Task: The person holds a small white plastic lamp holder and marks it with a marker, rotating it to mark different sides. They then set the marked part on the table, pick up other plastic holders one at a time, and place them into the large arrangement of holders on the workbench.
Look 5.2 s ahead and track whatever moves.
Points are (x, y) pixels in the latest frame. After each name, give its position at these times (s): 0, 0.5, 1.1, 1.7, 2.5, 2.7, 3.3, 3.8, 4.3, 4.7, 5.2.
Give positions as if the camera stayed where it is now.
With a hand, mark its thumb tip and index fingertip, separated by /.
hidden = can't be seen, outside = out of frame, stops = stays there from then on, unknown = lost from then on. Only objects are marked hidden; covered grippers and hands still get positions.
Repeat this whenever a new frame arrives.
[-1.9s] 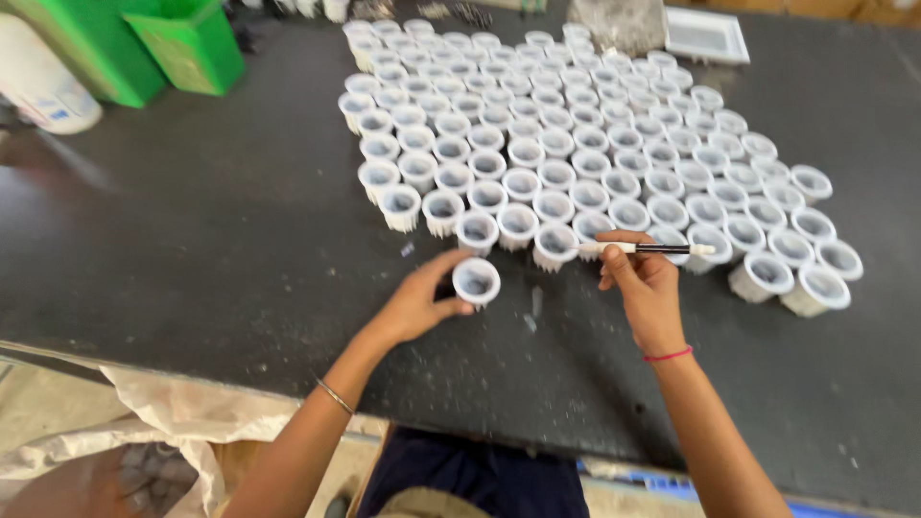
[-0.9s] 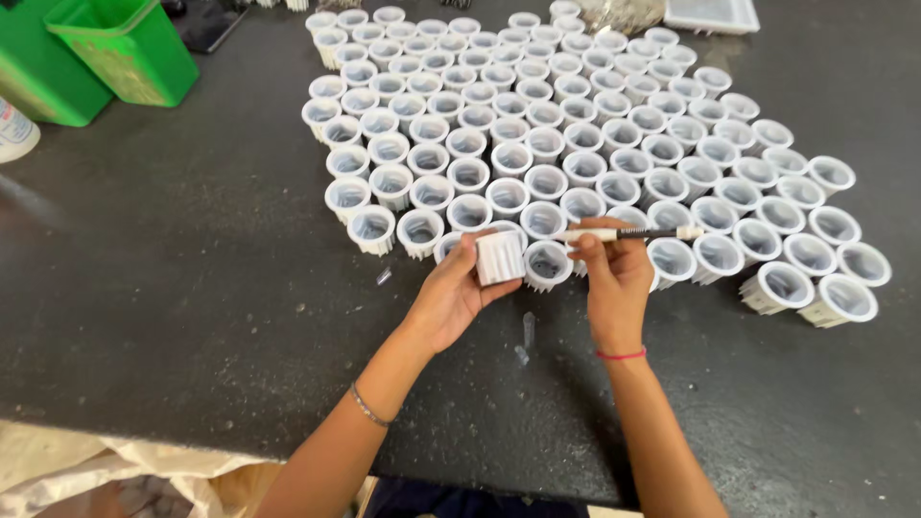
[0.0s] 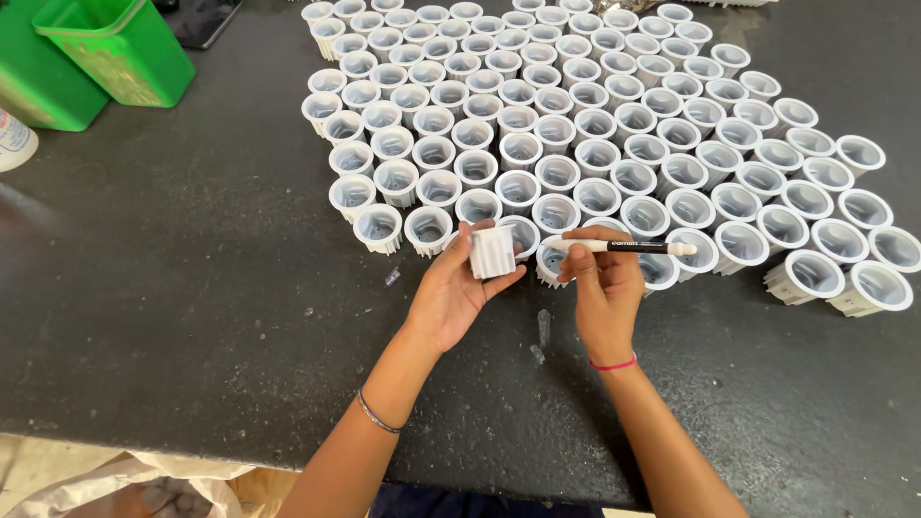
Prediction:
white plastic lamp holder: (492, 252) (484, 258) (515, 269) (516, 271) (523, 278) (523, 278) (519, 279) (523, 278) (514, 274) (518, 278) (524, 282)
black and white marker: (622, 246) (642, 260) (622, 235) (591, 253) (578, 269) (576, 272) (561, 281) (567, 275) (585, 256) (570, 273) (566, 283)
left hand: (462, 231)/(493, 223) (466, 237)/(487, 231) (484, 244)/(519, 245) (482, 243)/(519, 243) (490, 249)/(528, 251) (492, 248)/(530, 250) (497, 253)/(522, 249) (499, 253)/(521, 254) (488, 251)/(515, 250) (496, 257)/(516, 252) (503, 260)/(524, 257)
right hand: (578, 247)/(579, 235) (591, 254)/(596, 240) (579, 245)/(577, 234) (558, 266)/(554, 258) (557, 279)/(545, 269) (557, 279)/(544, 272) (552, 282)/(537, 273) (553, 282)/(541, 271) (547, 274)/(551, 259) (546, 282)/(542, 276) (554, 284)/(543, 277)

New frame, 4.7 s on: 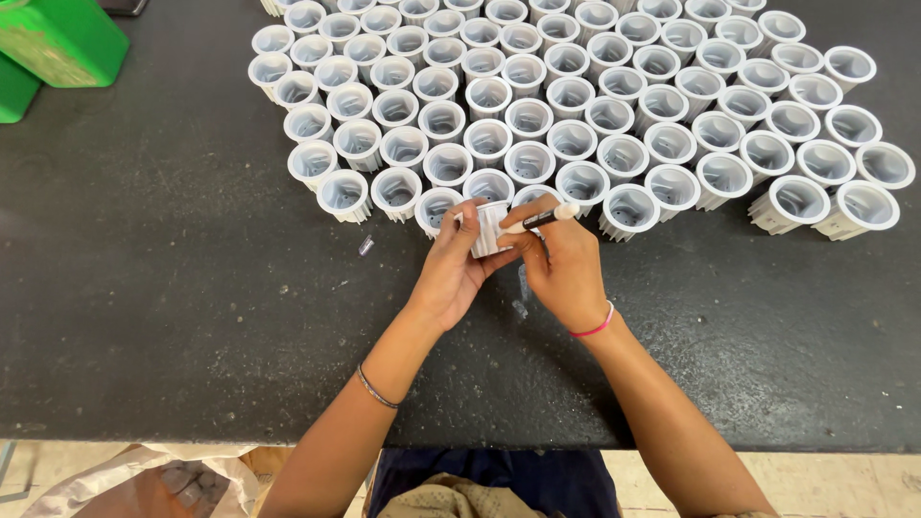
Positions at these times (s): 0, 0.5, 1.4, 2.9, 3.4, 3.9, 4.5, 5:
white plastic lamp holder: (489, 229) (495, 232) (493, 230) (422, 194) (449, 219) (458, 225) stops
black and white marker: (540, 219) (536, 229) (535, 228) (478, 155) (515, 199) (510, 203) (507, 207) (503, 209)
left hand: (464, 208)/(486, 202) (471, 212)/(494, 206) (468, 208)/(492, 203) (405, 169)/(413, 171) (421, 183)/(442, 195) (428, 188)/(468, 202) stops
right hand: (516, 231)/(511, 224) (524, 231)/(511, 226) (519, 229)/(511, 225) (447, 190)/(441, 176) (478, 218)/(473, 210) (495, 219)/(476, 215) (490, 221)/(475, 216) (487, 222)/(474, 218)

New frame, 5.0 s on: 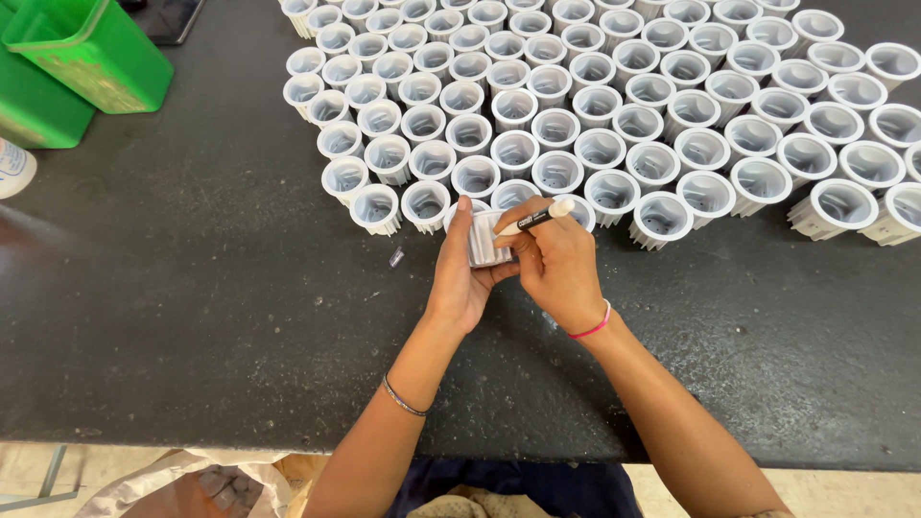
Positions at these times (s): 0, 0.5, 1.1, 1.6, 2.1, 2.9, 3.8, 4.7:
black and white marker: (534, 220) (532, 221) (533, 215) (526, 224) (534, 224) (528, 230) (530, 223) (522, 202)
left hand: (458, 203)/(497, 215) (456, 206)/(492, 215) (450, 204)/(489, 214) (453, 205)/(488, 215) (448, 205)/(482, 213) (446, 202)/(482, 210) (444, 201)/(481, 210) (444, 199)/(475, 204)
right hand: (518, 233)/(506, 230) (515, 233)/(505, 230) (513, 230)/(505, 229) (511, 234)/(503, 234) (512, 232)/(502, 228) (509, 235)/(499, 231) (508, 232)/(500, 230) (488, 231)/(494, 210)

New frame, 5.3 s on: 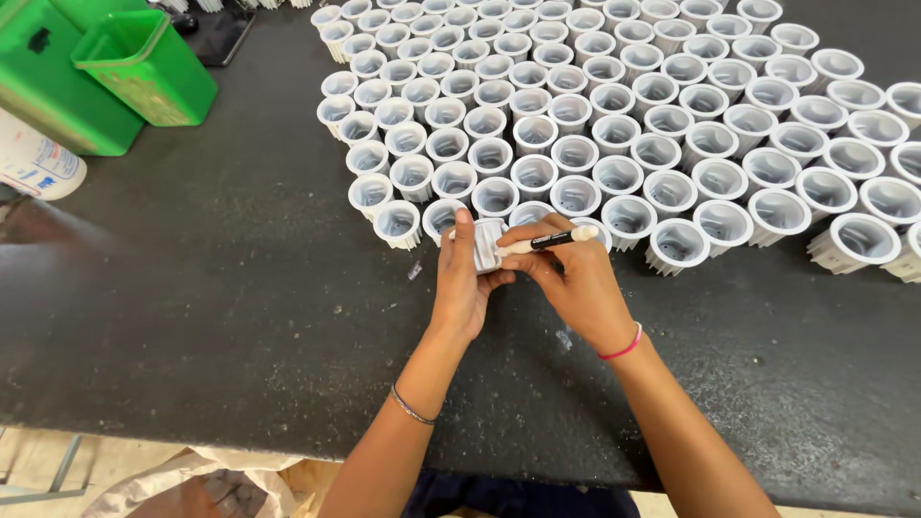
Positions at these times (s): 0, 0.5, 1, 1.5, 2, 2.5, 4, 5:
white plastic lamp holder: (486, 245) (496, 248) stops
left hand: (455, 217)/(481, 226) (470, 218)/(493, 225) (473, 220)/(502, 233) stops
right hand: (511, 260)/(504, 242) (515, 253)/(518, 241) (525, 250)/(523, 245) (525, 249)/(520, 248) (528, 251)/(521, 248) (524, 249)/(518, 247) stops

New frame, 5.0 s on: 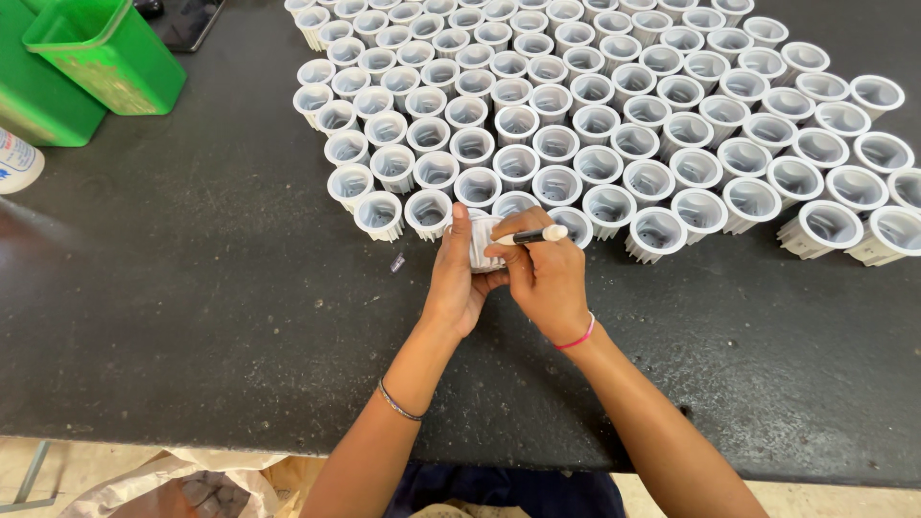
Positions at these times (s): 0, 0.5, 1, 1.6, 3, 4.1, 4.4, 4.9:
white plastic lamp holder: (484, 243) (479, 235) (459, 233) (460, 235) (475, 240) stops
black and white marker: (528, 236) (591, 189) (588, 185) (573, 188) (529, 218) (534, 220) stops
left hand: (452, 209)/(489, 221) (443, 205)/(485, 216) (412, 199)/(463, 210) (415, 199)/(466, 212) (432, 208)/(484, 214) stops
right hand: (503, 239)/(495, 240) (567, 191)/(547, 197) (566, 186)/(543, 185) (531, 202)/(525, 194) (497, 237)/(501, 229) stops

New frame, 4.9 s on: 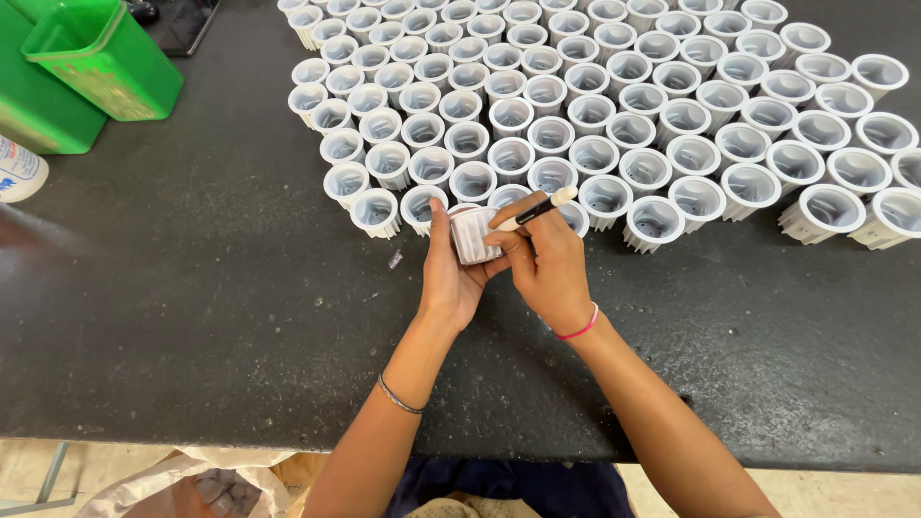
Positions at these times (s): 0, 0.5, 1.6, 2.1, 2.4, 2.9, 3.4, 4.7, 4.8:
white plastic lamp holder: (475, 235) (474, 234) (394, 207) (380, 207) (379, 205) (373, 210) (369, 214) (321, 202) (315, 208)
black and white marker: (535, 210) (524, 215) (542, 190) (490, 267) (467, 288) stops
left hand: (429, 205)/(483, 209) (429, 204)/(483, 209) (340, 180)/(391, 175) (341, 186)/(383, 175) (353, 187)/(385, 173) (333, 188)/(379, 171) (322, 189)/(382, 165) (358, 183)/(277, 185) (351, 190)/(270, 194)
right hand: (497, 231)/(501, 222) (493, 232)/(496, 223) (508, 213)/(501, 211) (456, 274)/(449, 253) (445, 298)/(431, 270) (449, 298)/(433, 271) (454, 294)/(433, 270) (478, 288)/(439, 265) (484, 290)/(439, 266)

